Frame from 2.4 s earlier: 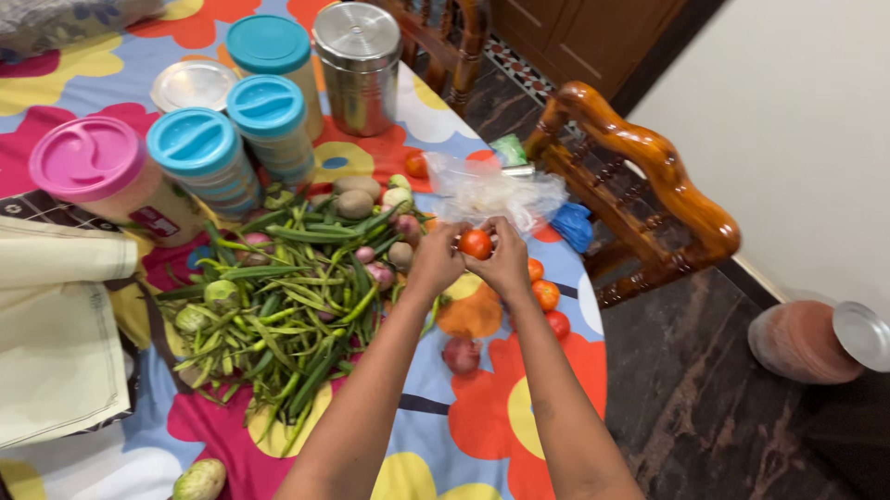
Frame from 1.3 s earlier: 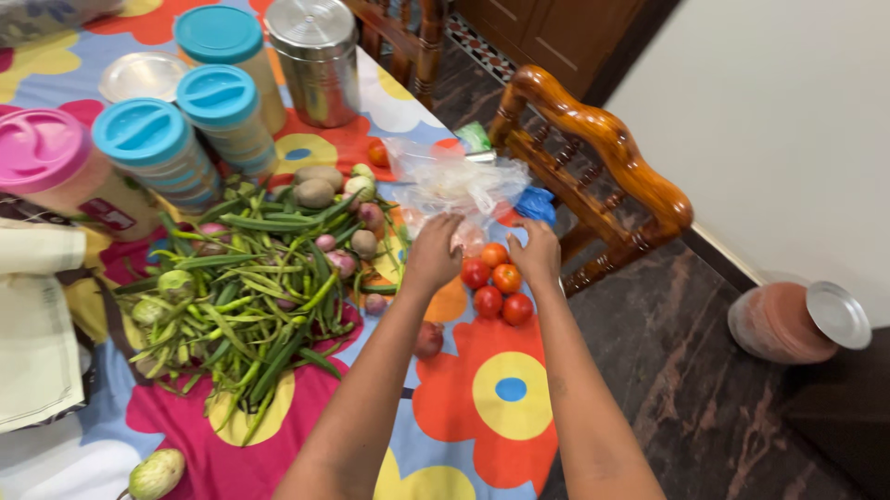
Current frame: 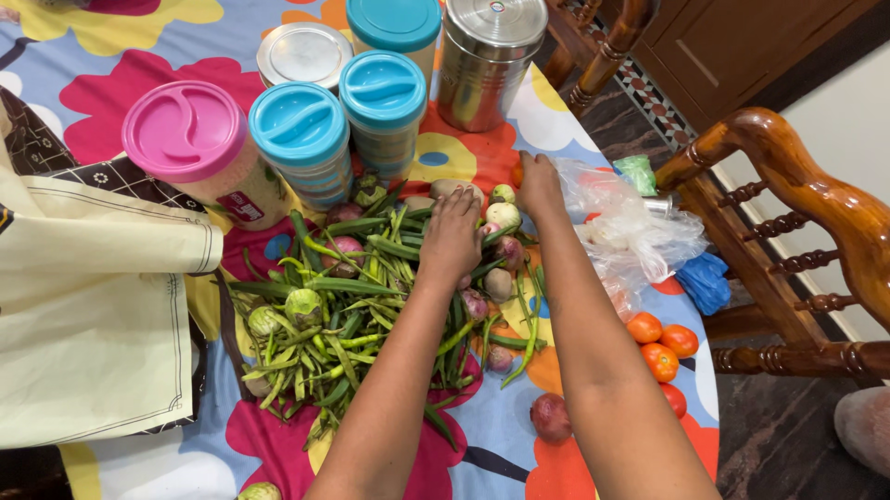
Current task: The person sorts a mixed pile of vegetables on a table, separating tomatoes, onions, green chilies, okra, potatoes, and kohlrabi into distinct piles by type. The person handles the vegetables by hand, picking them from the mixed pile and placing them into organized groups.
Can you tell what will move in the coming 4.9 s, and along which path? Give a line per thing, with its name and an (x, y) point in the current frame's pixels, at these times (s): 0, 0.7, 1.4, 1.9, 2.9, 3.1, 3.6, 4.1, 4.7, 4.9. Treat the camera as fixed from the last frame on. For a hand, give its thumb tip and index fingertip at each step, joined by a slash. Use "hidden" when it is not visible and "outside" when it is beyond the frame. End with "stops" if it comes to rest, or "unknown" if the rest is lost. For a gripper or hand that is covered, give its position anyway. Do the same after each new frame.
orange-red tomato: (517, 175) (522, 187) (680, 332) (690, 348) stops
large red onion: (551, 417) (551, 417) (551, 417) (551, 417) (553, 421) (579, 411) (594, 422) (610, 433) stops
left hand: (484, 230)/(477, 197) (486, 232)/(480, 200) (630, 345)/(649, 308) (628, 390)/(639, 347) (526, 382)/(526, 348) (524, 390)/(523, 356) (495, 391)/(498, 355) (468, 357)/(477, 332) (443, 324)/(455, 297) (447, 324)/(458, 296)
right hand: (518, 190)/(523, 150) (509, 199)/(529, 171) (666, 349)/(691, 320) (669, 375)/(694, 353) (541, 438)/(541, 394) (568, 417)/(577, 381) (553, 401)/(566, 374) (513, 330)/(498, 321) (478, 318)/(479, 282) (473, 323)/(480, 288)

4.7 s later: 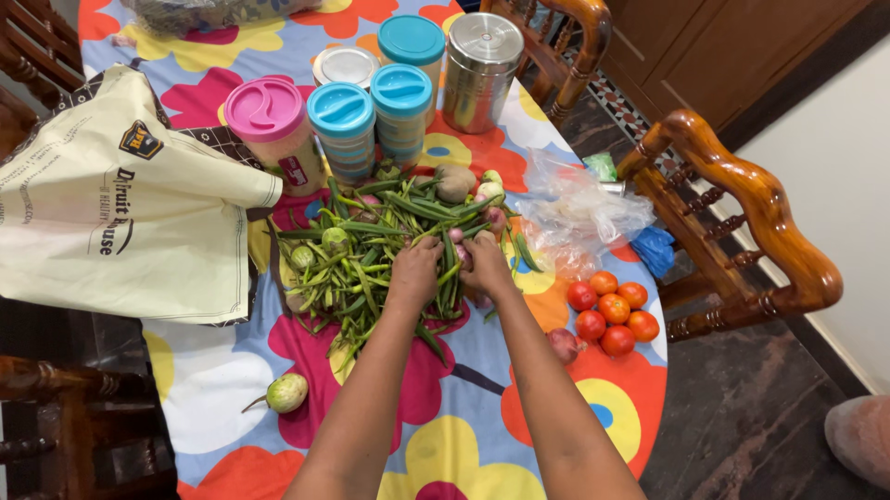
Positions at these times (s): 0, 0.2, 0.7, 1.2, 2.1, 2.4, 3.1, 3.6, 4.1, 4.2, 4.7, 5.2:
medium purple onion: (463, 257) (462, 256) (525, 272) (550, 289) (535, 285) (542, 296) stops
small purple onion: (481, 297) (481, 297) (481, 297) (481, 297) (523, 309) (537, 313) (556, 315) (556, 315) (556, 315) (556, 315) (544, 313) (532, 310)
small pale pink onion: (456, 235) (456, 235) (456, 235) (456, 235) (456, 235) (456, 235) (454, 247) (452, 255) (456, 253) (463, 252) (532, 264) (571, 296)
left hand: (432, 267)/(442, 247) (435, 268)/(443, 245) (459, 260)/(463, 234) (532, 311)/(542, 284) (498, 283)/(511, 268) (531, 311)/(546, 285) (466, 259)/(473, 245) (444, 246)/(437, 247) (435, 256)/(432, 245) (435, 250)/(431, 241) (451, 241)/(441, 224) (531, 316)/(526, 296)
right hand: (461, 271)/(462, 241) (457, 273)/(462, 246) (510, 282)/(526, 259) (543, 303)/(554, 274) (531, 285)/(538, 268) (561, 307)/(570, 297) (488, 272)/(490, 264) (454, 265)/(455, 254) (453, 267)/(463, 249) (457, 263)/(469, 245) (525, 274)/(534, 259) (564, 302)/(571, 287)

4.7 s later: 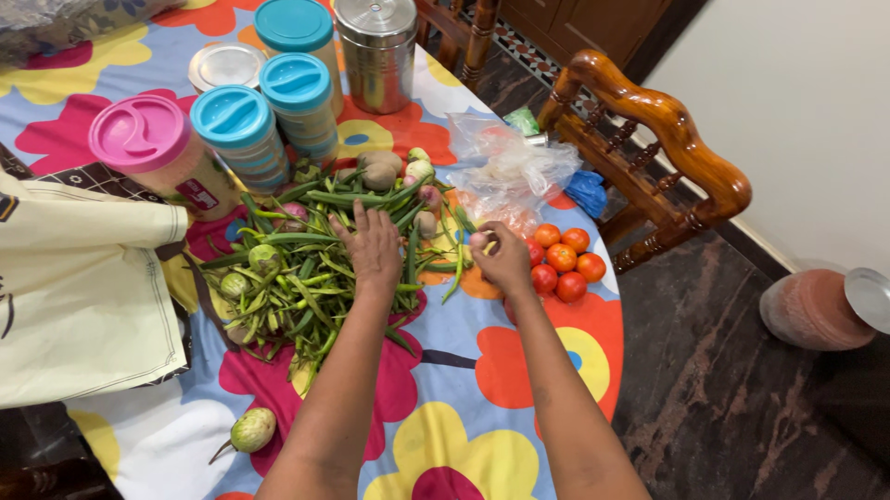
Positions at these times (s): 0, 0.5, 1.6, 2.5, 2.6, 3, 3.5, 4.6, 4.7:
small pale pink onion: (478, 240) (523, 262) stops
small purple onion: hidden hidden hidden (437, 269) (470, 268) (503, 280) hidden (505, 287) (505, 287)
left hand: (393, 235)/(379, 220) (490, 290)/(481, 272) (345, 284)/(352, 270) (397, 280)/(400, 259) (437, 285)/(441, 260) (489, 289)/(492, 265) (437, 276)/(439, 246) (313, 279)/(320, 236) (313, 276)/(318, 237)
right hand: (475, 251)/(481, 234) (519, 269)/(523, 253) (374, 277)/(372, 271) (431, 278)/(437, 251) (463, 276)/(465, 257) (502, 289)/(509, 274) (459, 271)/(457, 255) (357, 239)/(356, 229) (349, 247)/(346, 220)

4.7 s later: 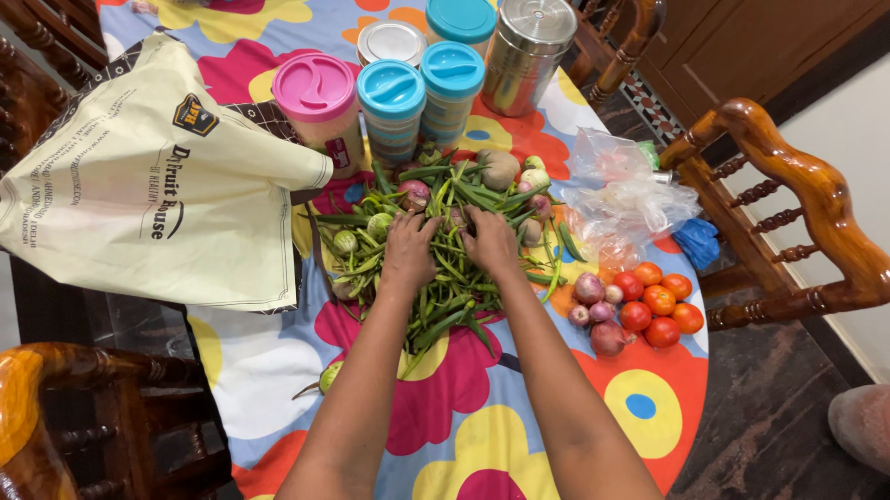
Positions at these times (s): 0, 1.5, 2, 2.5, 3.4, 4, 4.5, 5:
streaked pink onion: (459, 219) (533, 255) (627, 305) (642, 333) (644, 348) stops
left hand: (424, 253)/(440, 218) (494, 259)/(510, 231) (573, 310)/(591, 284) (591, 340)/(616, 303) (495, 267)/(505, 236) (407, 242)/(400, 206) (406, 247)/(391, 201) (405, 247)/(388, 202)
right hand: (463, 234)/(467, 208) (518, 265)/(538, 242) (604, 310)/(639, 293) (623, 339)/(650, 320) (528, 275)/(529, 261) (442, 244)/(429, 223) (406, 204)/(400, 181) (414, 212)/(418, 181)

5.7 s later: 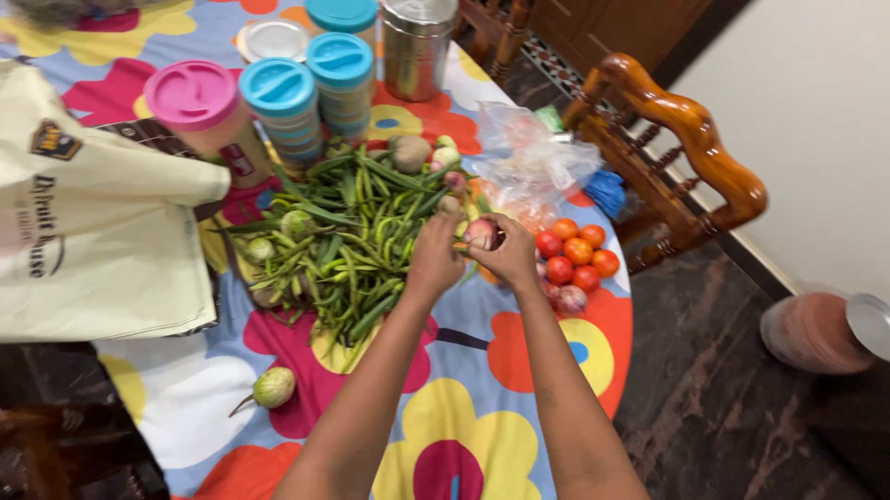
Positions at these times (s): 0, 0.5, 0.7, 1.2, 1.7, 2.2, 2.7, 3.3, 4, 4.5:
large red onion: (548, 293) (548, 293) (548, 293) (548, 293) (533, 300) (526, 307) (518, 307) (510, 311) stops
streaked pink onion: (570, 299) (572, 297) (572, 297) (574, 295) (562, 295) (554, 294) (551, 296) stops
large pink-purple onion: (481, 233) (560, 280) (559, 311) (555, 322) (555, 322) (547, 330) (545, 327) hidden hidden hidden
left hand: (453, 250)/(459, 215) (528, 283)/(538, 257) (525, 293)/(538, 266) (527, 256)/(532, 233) (547, 267)/(541, 253) (542, 274)/(539, 259) (530, 275)/(532, 254) (440, 231)/(438, 198) (414, 231)/(409, 183) (413, 233)/(409, 184)
right hand: (469, 246)/(484, 219) (548, 288)/(570, 265) (552, 317)/(565, 293) (578, 295)/(586, 283) (552, 290)/(560, 280) (542, 289)/(554, 275) (541, 281)/(545, 273) (479, 249)/(482, 240) (453, 197)/(462, 185) (448, 205)/(464, 188)

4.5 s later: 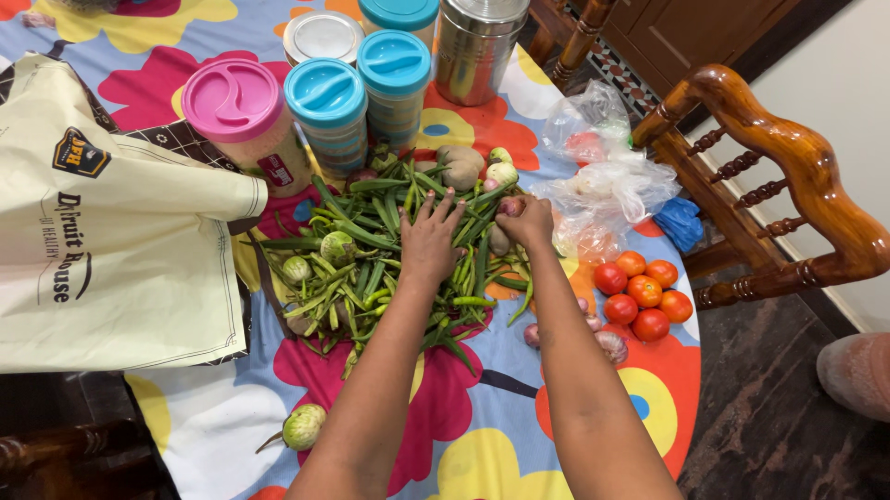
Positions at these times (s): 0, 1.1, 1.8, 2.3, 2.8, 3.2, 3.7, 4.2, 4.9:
medium pink onion: (512, 207) (601, 266) (573, 274) (577, 280) stops
small pink onion: (489, 185) (489, 185) (489, 185) (489, 185) (489, 186) (488, 187) (539, 208) (575, 298) (581, 311)
left hand: (462, 255)/(463, 201) (553, 287)/(564, 251) (555, 305)/(552, 258) (473, 253)/(469, 209) (424, 233)/(421, 181) (423, 239)/(418, 184) (437, 242)/(431, 183) (555, 319)/(567, 282) (409, 299)/(410, 268)
right hand: (497, 219)/(517, 201) (592, 277)/(597, 254) (582, 293)/(575, 261) (513, 255)/(512, 243) (494, 184)/(490, 181) (486, 183)/(488, 179) (532, 214)/(536, 195) (572, 312)/(573, 292) (435, 307)/(433, 292)

